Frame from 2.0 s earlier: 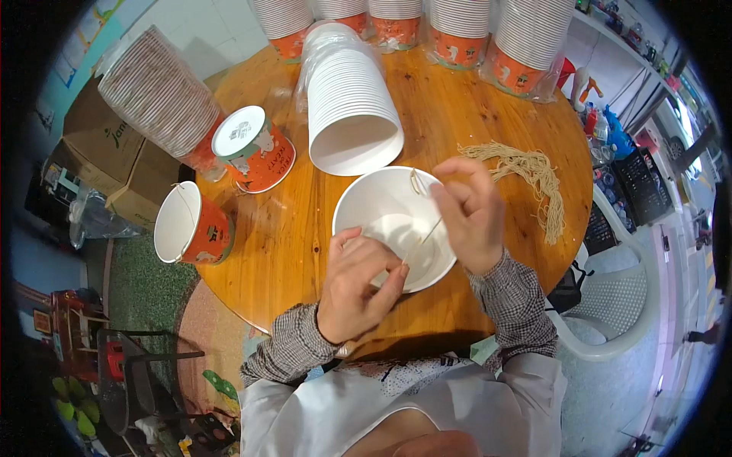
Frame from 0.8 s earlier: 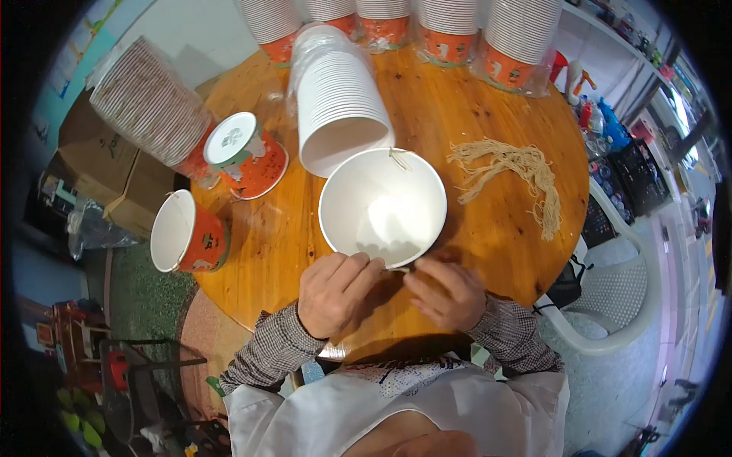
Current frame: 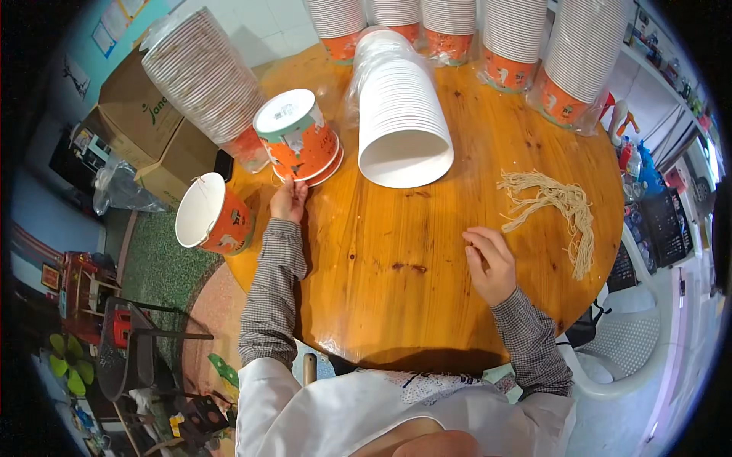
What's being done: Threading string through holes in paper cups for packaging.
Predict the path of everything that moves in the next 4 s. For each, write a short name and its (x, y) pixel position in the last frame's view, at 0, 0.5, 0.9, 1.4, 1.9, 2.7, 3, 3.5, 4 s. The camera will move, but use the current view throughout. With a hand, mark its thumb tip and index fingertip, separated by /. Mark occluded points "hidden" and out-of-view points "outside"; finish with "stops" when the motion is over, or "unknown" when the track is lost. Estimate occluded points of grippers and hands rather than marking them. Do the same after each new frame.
orange Halloween paper bucket: (405, 154) (405, 154) (401, 154) (402, 169) (415, 222) (405, 199) (404, 195) (413, 190) (420, 190)
piece of beige twine: hidden hidden hidden hidden (508, 220) (497, 248) (491, 249) (493, 249) (492, 241)
left hand: (287, 175)/(294, 174) (347, 179)/(344, 179) (363, 167)/(353, 172) (354, 189)/(346, 196) (353, 220)/(345, 221) (446, 261)/(434, 261) (440, 259)/(433, 261) (434, 264)/(434, 257) (439, 245)/(426, 225)
right hand: (471, 248)/(470, 234) (455, 181)/(463, 169) (439, 152)/(451, 154) (445, 181)/(448, 159) (506, 216)/(512, 216) (449, 263)/(452, 254) (445, 265)/(448, 251) (446, 265)/(447, 263) (450, 242)/(455, 239)

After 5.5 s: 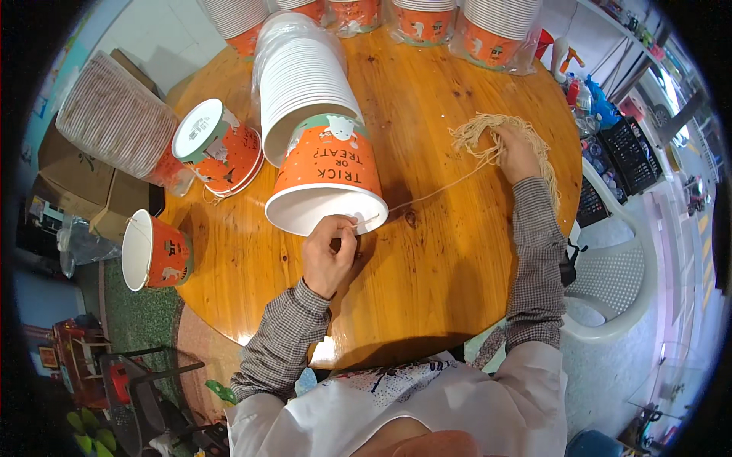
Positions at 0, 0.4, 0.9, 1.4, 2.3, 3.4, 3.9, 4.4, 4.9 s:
orange Halloween paper bucket: (327, 175) (324, 177) (321, 181) (323, 180) (321, 182) (314, 183) (311, 183) (322, 185) (323, 186)
piece of beige twine: (435, 192) (432, 186) (437, 211) (418, 236) (408, 216) (391, 234) stops
left hand: (348, 229)/(348, 226) (366, 244)/(371, 242) (374, 238)/(376, 227) (397, 235)/(399, 231) (382, 229)/(383, 228) (379, 232)/(381, 230) (386, 240)/(385, 235) stops
right hand: (508, 143)/(499, 125) (400, 227)/(401, 210) (410, 244)/(412, 239) (411, 224)/(412, 219) (427, 213)/(429, 206) (397, 240)/(400, 235) (402, 234)/(403, 232) (398, 228)/(397, 226) (400, 239)/(402, 230)

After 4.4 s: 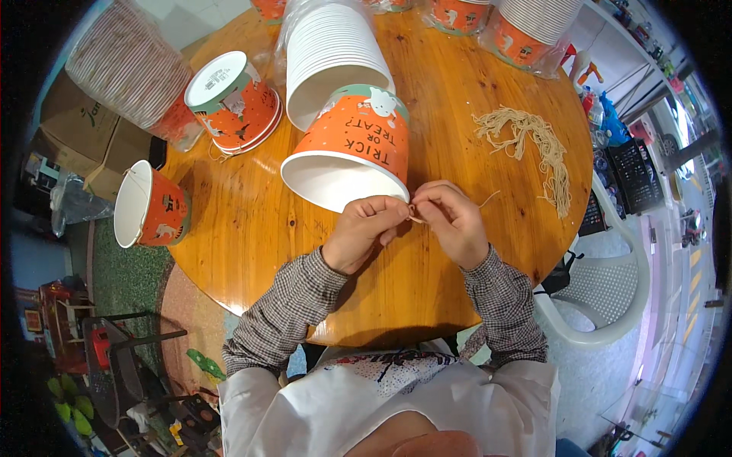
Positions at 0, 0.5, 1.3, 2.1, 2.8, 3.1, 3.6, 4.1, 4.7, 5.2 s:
orange Halloween paper bucket: (349, 149) (350, 150) (346, 148) (389, 161) (445, 206) (409, 248) (409, 243) (424, 246) (423, 244) (429, 255)
piece of beige twine: (415, 215) (416, 212) (412, 218) (426, 203) (404, 131) (424, 133) (458, 85) (464, 82) (469, 88) (512, 85)
left hand: (405, 209)/(411, 213) (405, 211)/(412, 211) (386, 198)/(387, 197) (392, 158)/(412, 129) (405, 154)/(406, 137) (399, 146)/(402, 123) (428, 145)/(424, 151) (439, 154)/(441, 127) (445, 150)/(431, 144) (439, 175)/(432, 170)
right hand: (422, 203)/(421, 201) (422, 215)/(425, 206) (426, 223)/(427, 227) (469, 140)/(462, 145) (424, 86)/(412, 78) (431, 71)/(427, 67) (507, 14)/(484, 6) (506, 7)/(483, 0) (513, 14)/(492, 6) unknown

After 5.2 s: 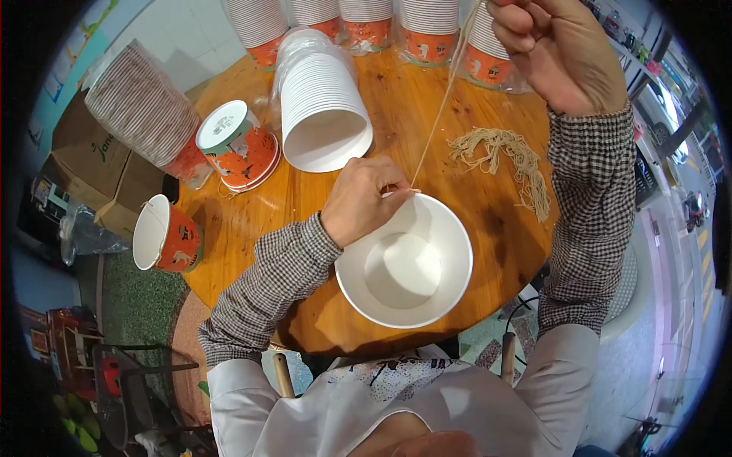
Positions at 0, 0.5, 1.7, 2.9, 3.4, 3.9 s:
orange Halloween paper bucket: (404, 259) (388, 215) (384, 206) (384, 206) (378, 205) (374, 205)
piece of beige twine: (441, 109) (452, 108) (433, 195) (436, 198) (429, 186) (419, 179)
left hand: (409, 193)/(403, 190) (369, 158)/(367, 156) (422, 293)/(429, 279) (399, 294)/(396, 281) (388, 264)/(397, 243) (388, 259)/(399, 237)
right hand: outside (571, 57)/(539, 29) (432, 295)/(434, 265) (413, 295)/(419, 290) (422, 275)/(427, 270) (417, 264)/(420, 260)

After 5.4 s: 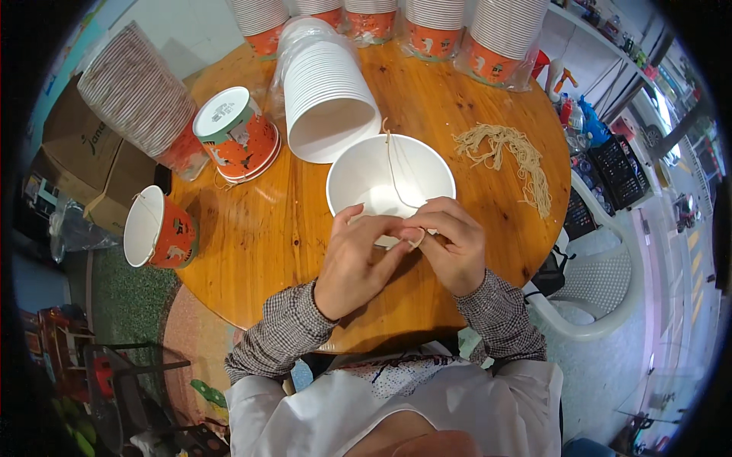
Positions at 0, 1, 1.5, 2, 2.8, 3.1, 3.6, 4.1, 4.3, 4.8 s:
orange Halloween paper bucket: (391, 191) (402, 191) (407, 193) (407, 192) (397, 196) (395, 197) (397, 200) (400, 201) stops
piece of beige twine: (397, 190) (387, 187) (405, 190) (413, 189) (409, 187) (408, 186) (416, 185) (423, 189) (424, 189) (417, 192)
left hand: (402, 240)/(398, 227) (412, 241)/(413, 241) (418, 243)/(417, 245) (418, 240)/(418, 240) (396, 234)/(395, 232) (398, 238)/(400, 234) (387, 226)/(394, 226) (389, 226)/(385, 215) (393, 232)/(391, 226) (391, 232)/(395, 231)
right hand: (410, 232)/(413, 223) (451, 235)/(453, 211) (443, 234)/(448, 229) (442, 230)/(448, 228) (401, 236)/(407, 229) (400, 224)/(410, 221) (405, 228)/(403, 213) (411, 234)/(413, 223) (412, 233)/(414, 222) (407, 235)/(407, 223)

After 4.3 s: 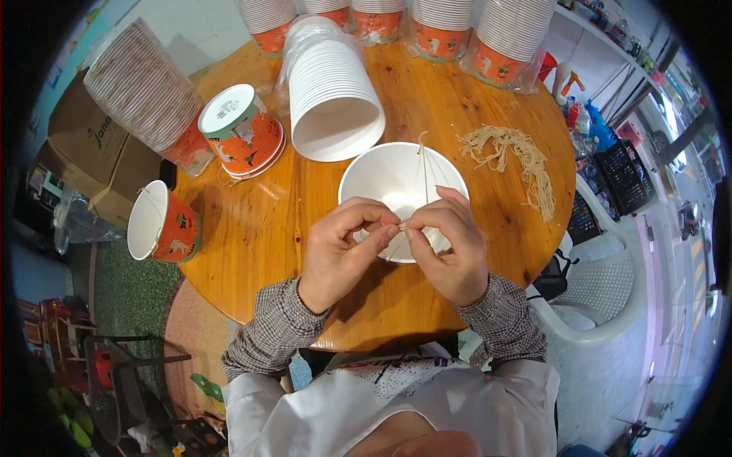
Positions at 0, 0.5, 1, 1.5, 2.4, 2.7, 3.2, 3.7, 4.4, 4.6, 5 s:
orange Halloween paper bucket: (404, 201) (405, 203) (409, 206) (409, 205) (409, 204) (408, 210) (414, 221) (415, 209) (419, 205) (413, 209) (350, 200)
piece of beige twine: (426, 189) (419, 191) (422, 194) (427, 190) (431, 186) (435, 187) (438, 198) (465, 203) (479, 191) (467, 216) hidden
left hand: (394, 231)/(392, 224) (392, 231)/(396, 229) (391, 229)/(397, 228) (391, 243)/(390, 236) (403, 248)/(402, 238) (417, 241)/(410, 230) (411, 243)/(403, 240) (402, 272)/(403, 265) (408, 266)/(405, 259) (397, 273)/(396, 261) (313, 243)/(312, 230)
right hand: (412, 233)/(415, 222) (408, 234)/(408, 223) (405, 238)/(402, 224) (417, 229)/(421, 221) (430, 211)/(433, 206) (433, 221)/(435, 210) (432, 237)/(432, 217) (492, 185)/(496, 176) (502, 183)/(503, 175) (482, 210)/(481, 201) (447, 259)/(444, 242)

